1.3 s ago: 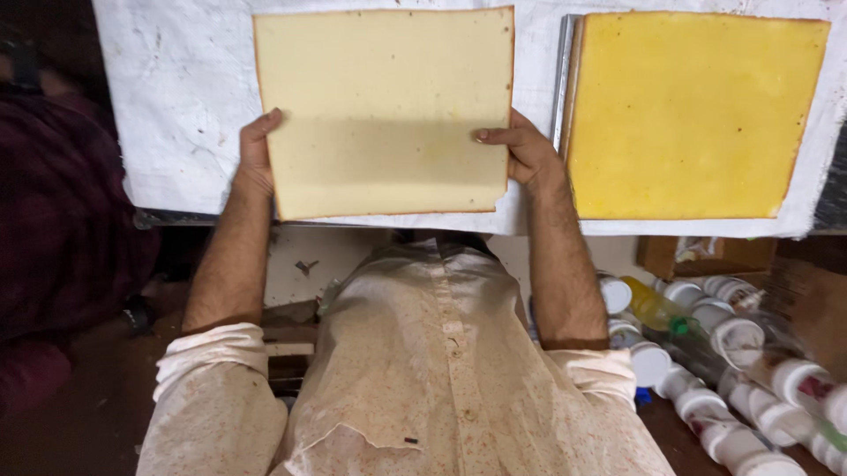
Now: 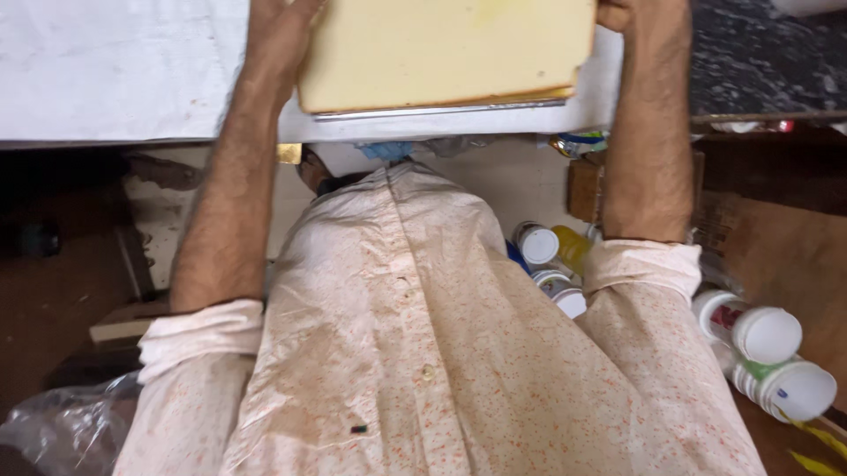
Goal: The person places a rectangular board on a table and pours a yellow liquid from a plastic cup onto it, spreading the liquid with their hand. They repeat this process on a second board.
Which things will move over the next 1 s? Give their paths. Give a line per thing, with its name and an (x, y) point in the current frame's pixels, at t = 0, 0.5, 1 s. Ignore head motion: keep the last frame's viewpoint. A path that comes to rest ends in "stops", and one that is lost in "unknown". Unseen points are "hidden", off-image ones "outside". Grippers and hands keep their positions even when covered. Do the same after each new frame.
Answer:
cream rectangular board: (447, 37) (422, 43) (410, 31)

